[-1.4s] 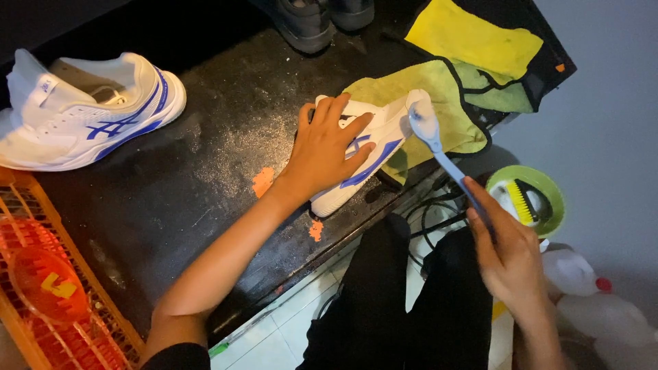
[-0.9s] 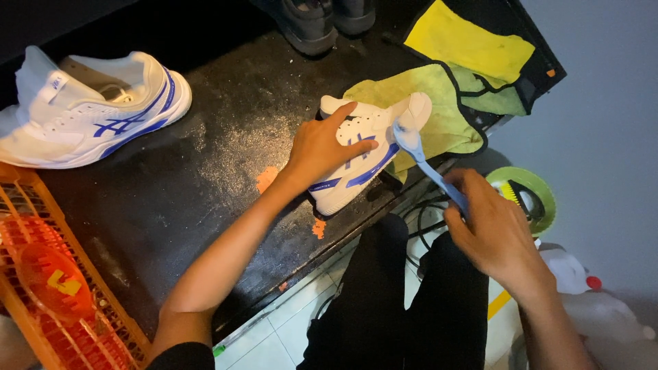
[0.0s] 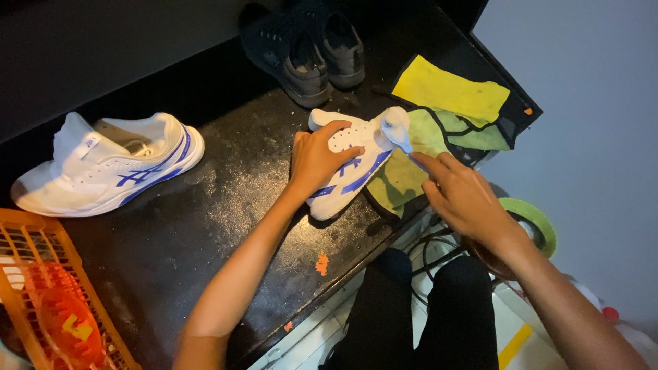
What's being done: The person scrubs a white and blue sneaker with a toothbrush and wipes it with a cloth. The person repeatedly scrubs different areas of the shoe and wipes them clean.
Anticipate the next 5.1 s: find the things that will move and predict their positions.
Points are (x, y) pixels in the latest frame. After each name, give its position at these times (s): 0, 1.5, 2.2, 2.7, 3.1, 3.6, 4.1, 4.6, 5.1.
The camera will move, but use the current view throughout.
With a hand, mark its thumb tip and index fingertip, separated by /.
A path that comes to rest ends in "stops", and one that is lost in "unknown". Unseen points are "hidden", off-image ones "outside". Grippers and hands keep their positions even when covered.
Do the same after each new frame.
light blue scrubbing brush: (410, 151) (411, 161) (406, 164) (400, 168) (413, 154) (397, 177) (412, 158) (407, 166) (403, 162)
left hand: (361, 152)/(348, 126) (358, 154)/(356, 132) stops
right hand: (426, 177)/(412, 157) (420, 185)/(410, 159) (413, 187)/(401, 165) (410, 193)/(399, 171) (419, 178)/(410, 153) (408, 203)/(395, 179) (425, 184)/(412, 157) (420, 192)/(408, 168) (417, 185)/(405, 160)

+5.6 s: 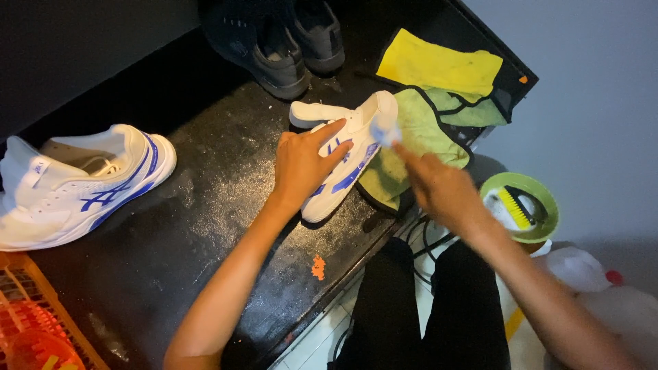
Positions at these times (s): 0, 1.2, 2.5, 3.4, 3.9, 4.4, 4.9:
light blue scrubbing brush: (397, 147) (375, 173) (417, 123) (371, 180) (391, 150) (378, 169) (383, 161)
right hand: (413, 176)/(397, 150) (399, 200)/(378, 177) (432, 140)/(412, 116) (394, 206)/(373, 183) (407, 180)/(392, 153) (398, 200)/(386, 182) (398, 187)/(380, 164)

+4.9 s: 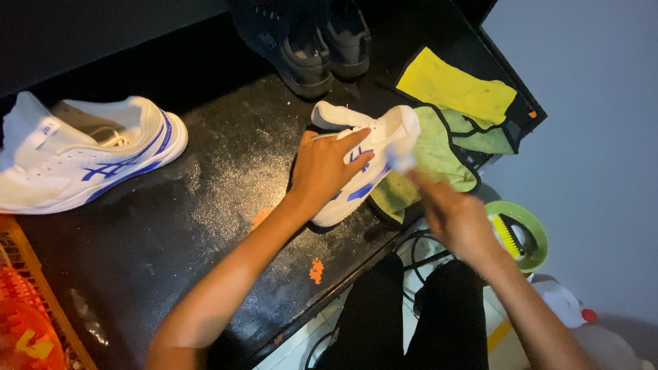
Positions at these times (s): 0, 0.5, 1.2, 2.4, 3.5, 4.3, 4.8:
white and blue sneaker: (363, 162) (368, 162) (372, 163) (379, 163) (378, 163) (377, 163) (372, 161)
light blue scrubbing brush: (410, 173) (432, 159) (438, 157) (429, 171) (444, 162) (436, 161) (425, 176)
left hand: (369, 153)/(369, 130) (374, 155)/(374, 132) (379, 156)/(377, 134) (376, 149)/(381, 134) (379, 150)/(383, 135) (376, 147)/(381, 131) (371, 146)/(376, 128)
right hand: (422, 201)/(407, 176) (435, 190)/(427, 159) (442, 182)/(434, 154) (438, 201)/(428, 177) (451, 187)/(444, 160) (441, 189)/(434, 163) (443, 200)/(424, 170)

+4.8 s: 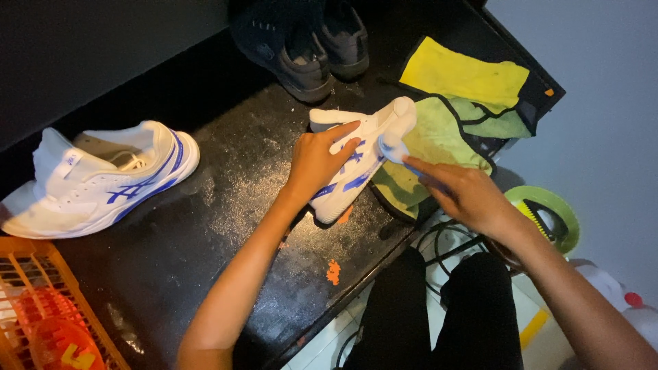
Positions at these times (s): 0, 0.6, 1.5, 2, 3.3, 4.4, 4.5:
light blue scrubbing brush: (410, 165) (435, 116) (420, 132) (386, 175) (388, 180) (373, 185) (373, 189)
left hand: (354, 142)/(358, 124) (352, 140)/(357, 122) (353, 141)/(355, 123) (346, 141)/(352, 124) (347, 142)/(355, 125) (340, 140)/(349, 126) (340, 139)/(349, 126)
right hand: (431, 187)/(408, 159) (453, 131)/(434, 110) (442, 156)/(420, 129) (411, 200)/(388, 176) (403, 211)/(389, 180) (395, 220)/(374, 188) (395, 221)/(372, 189)

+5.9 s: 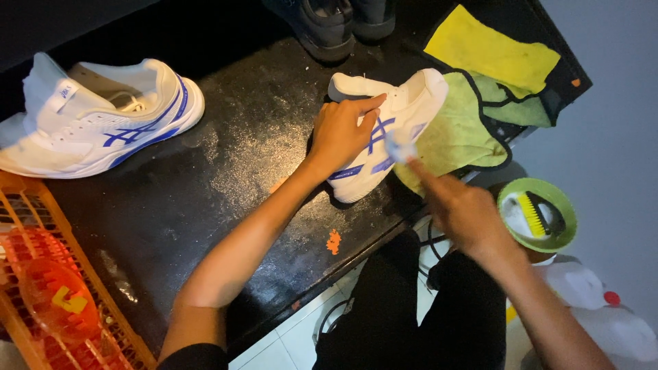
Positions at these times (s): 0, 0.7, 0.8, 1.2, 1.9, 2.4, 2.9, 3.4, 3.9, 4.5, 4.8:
white and blue sneaker: (385, 134) (385, 134) (387, 133) (390, 132) (379, 145) (357, 154) (344, 156) (351, 157) (350, 152) stops
light blue scrubbing brush: (410, 162) (392, 178) (442, 131) (453, 125) (473, 134) (449, 167) (416, 192) (429, 200) (420, 199) (388, 194) (392, 196)
left hand: (370, 112)/(383, 98) (375, 112)/(386, 98) (376, 110)/(388, 97) (381, 113)/(391, 99) (367, 112)/(384, 106) (366, 135)/(375, 121) (366, 146)/(374, 104) (396, 148)/(372, 116) (396, 141)/(376, 109) (391, 132)/(376, 100) (391, 127)/(372, 102)
right hand: (433, 197)/(414, 166) (425, 216)/(399, 185) (457, 172)/(445, 140) (462, 155)/(449, 125) (468, 156)/(468, 107) (452, 194)/(449, 154) (417, 220)/(413, 184) (427, 232)/(433, 197) (419, 229)/(422, 193) (397, 230)/(394, 194) (393, 231)/(389, 194)

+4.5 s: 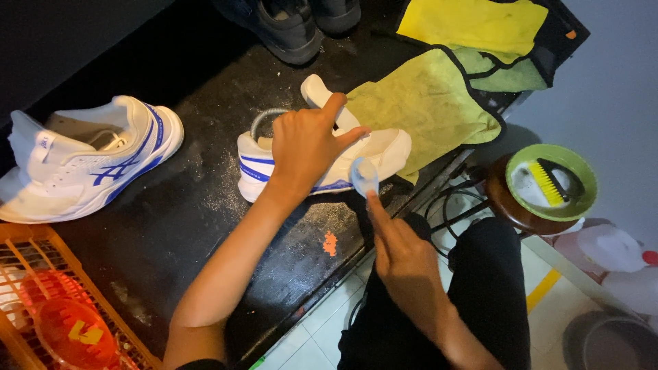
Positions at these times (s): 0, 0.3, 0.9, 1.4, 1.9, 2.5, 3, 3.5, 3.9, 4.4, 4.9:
white and blue sneaker: (324, 159) (325, 159) (328, 160) (332, 156) (332, 154) (330, 158) (328, 158) (330, 157) (330, 157) (327, 158) (333, 169)
light blue scrubbing brush: (371, 197) (374, 199) (422, 177) (399, 194) (391, 186) (423, 178) (399, 189) (394, 189) (414, 180) (412, 180) (404, 180)
left hand: (363, 133)/(341, 103) (361, 128)/(337, 105) (364, 125)/(342, 101) (365, 117)/(342, 99) (367, 114)/(343, 96) (366, 118)/(342, 98) (364, 119)/(341, 100) (365, 116)/(341, 99) (365, 117)/(342, 100) (360, 116)/(338, 100) (351, 156)/(357, 129)
right hand: (385, 234)/(376, 197) (381, 235)/(370, 198) (426, 206)/(421, 169) (404, 221)/(395, 183) (405, 220)/(391, 188) (427, 209)/(422, 171) (405, 225)/(400, 189) (401, 218)/(391, 178) (420, 211)/(413, 173) (417, 211)/(411, 175) (410, 216)/(403, 175)

